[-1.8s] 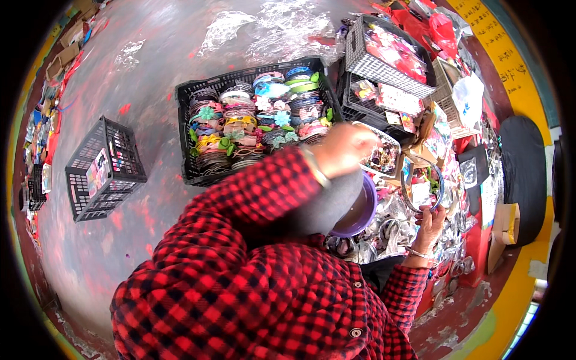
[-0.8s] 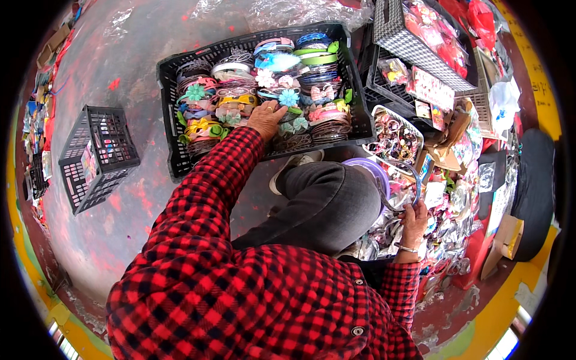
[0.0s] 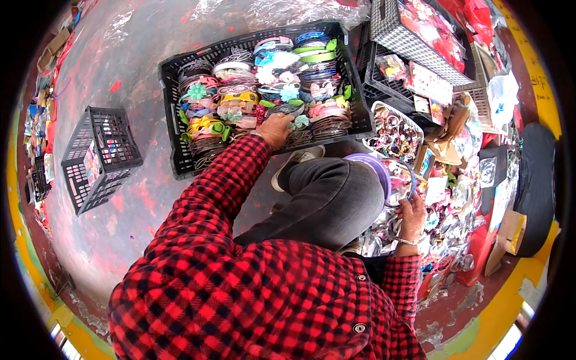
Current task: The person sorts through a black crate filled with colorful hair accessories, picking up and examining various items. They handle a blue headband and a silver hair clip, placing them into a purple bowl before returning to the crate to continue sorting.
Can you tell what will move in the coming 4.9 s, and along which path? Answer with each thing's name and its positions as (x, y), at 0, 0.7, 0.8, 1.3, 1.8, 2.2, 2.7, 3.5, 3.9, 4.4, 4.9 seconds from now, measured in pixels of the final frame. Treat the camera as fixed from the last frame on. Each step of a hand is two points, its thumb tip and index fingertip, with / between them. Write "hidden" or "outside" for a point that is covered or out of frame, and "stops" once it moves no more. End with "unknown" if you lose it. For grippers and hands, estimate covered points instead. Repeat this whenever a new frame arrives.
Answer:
bundle of blue headbands in clear wrap: (399, 182) (397, 183) (397, 183) (395, 166) (376, 129) (357, 123) (350, 125) (351, 133) (353, 137) (366, 145) (362, 150)
left hand: (289, 131)/(293, 118) (290, 137)/(298, 134) (290, 133)/(296, 129) (284, 136)/(283, 131) (278, 127)/(278, 121) (276, 117)/(282, 104) (272, 116)/(284, 103) (280, 116)/(286, 104) (307, 113)/(309, 109) (297, 115)/(299, 113) (294, 123)/(303, 122)
right hand: (404, 199)/(408, 194) (402, 201)/(405, 196) (401, 201)/(405, 195) (405, 189)/(409, 180) (391, 158)/(395, 143) (373, 147)/(374, 135) (366, 145)/(366, 134) (367, 152)/(367, 143) (368, 156)/(369, 147) (379, 164)/(380, 156) (376, 167)/(376, 160)

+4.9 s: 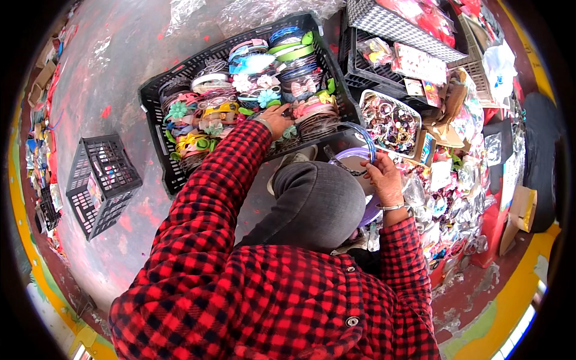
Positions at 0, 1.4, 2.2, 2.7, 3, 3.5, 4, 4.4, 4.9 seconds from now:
bundle of blue headbands in clear wrap: (353, 147) (286, 113) (256, 127) (263, 120) (264, 123) (260, 120) (259, 118) (259, 120) (264, 118)
left hand: (282, 126)/(292, 122) (264, 118)/(262, 106) (264, 118)/(263, 105) (265, 116)/(264, 103) (263, 117)/(264, 104) (263, 132)/(265, 133) (263, 129)/(265, 130) (268, 133)/(270, 132) (264, 149)/(270, 128)
right hand: (369, 164)/(369, 156) (338, 139)/(336, 121) (285, 139)/(279, 136) (290, 121)/(288, 119) (289, 129)/(289, 125) (280, 130)/(279, 120) (282, 127)/(280, 119) (285, 126)/(279, 120) (283, 141)/(281, 130)

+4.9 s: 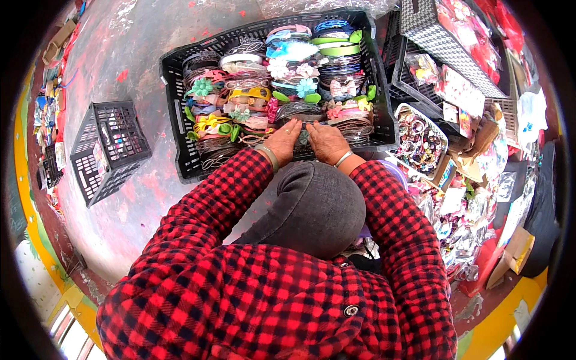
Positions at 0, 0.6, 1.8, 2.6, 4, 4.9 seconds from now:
left hand: (289, 143)/(299, 123) (278, 120)/(277, 110) (297, 120)/(308, 113) (293, 114)/(310, 117) (294, 122)/(307, 105) (293, 137)/(289, 117)
right hand: (310, 140)/(310, 128) (322, 140)/(324, 132) (322, 131)/(315, 125) (315, 134)/(316, 125) (302, 122)/(321, 107) (394, 263)/(391, 258)

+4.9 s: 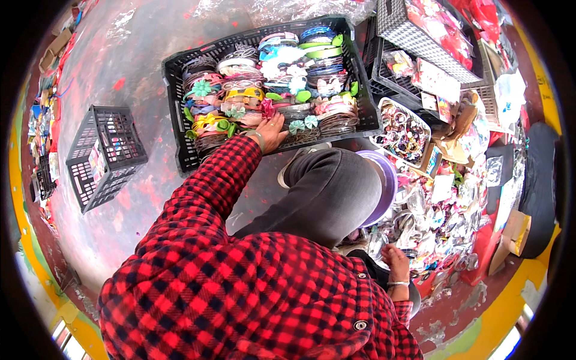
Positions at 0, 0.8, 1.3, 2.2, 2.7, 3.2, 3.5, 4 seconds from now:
small silver hair clip: hidden (382, 238) (378, 233) (377, 233) (377, 232) (377, 231) (375, 231) (372, 231)
left hand: (285, 134)/(281, 117) (285, 104)/(285, 94) unknown
right hand: (393, 247)/(389, 243) (391, 240)/(387, 234) (386, 235)/(383, 231) (386, 235)/(382, 230) stops

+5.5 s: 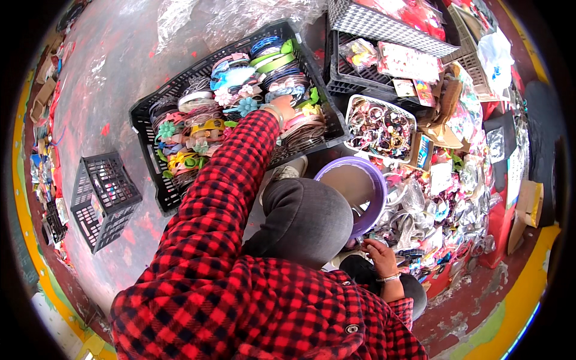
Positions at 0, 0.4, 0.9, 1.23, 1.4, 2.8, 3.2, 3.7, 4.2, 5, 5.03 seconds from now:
left hand: (289, 110)/(289, 99) (291, 111)/(289, 103) (289, 115)/(286, 99) (286, 107)/(285, 101) (285, 109)/(283, 99) (290, 109)/(292, 104) (288, 116)/(287, 115) (290, 111)/(287, 114) (284, 112)/(284, 101) stops

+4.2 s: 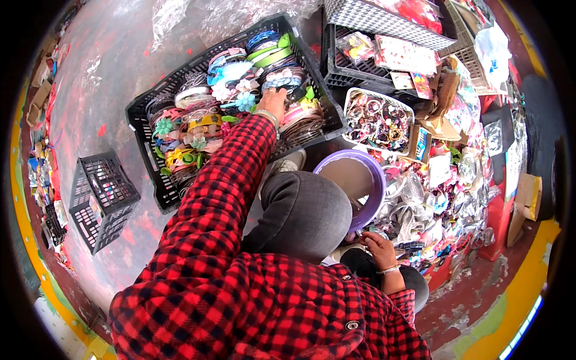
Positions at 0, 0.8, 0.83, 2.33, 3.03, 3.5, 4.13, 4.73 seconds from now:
left hand: (282, 106)/(282, 94) (284, 109)/(286, 98) (283, 108)/(284, 97) (310, 125)/(312, 105) (308, 131)/(323, 120) (309, 122)/(318, 111) (308, 133)/(319, 122) (304, 140)/(320, 130)

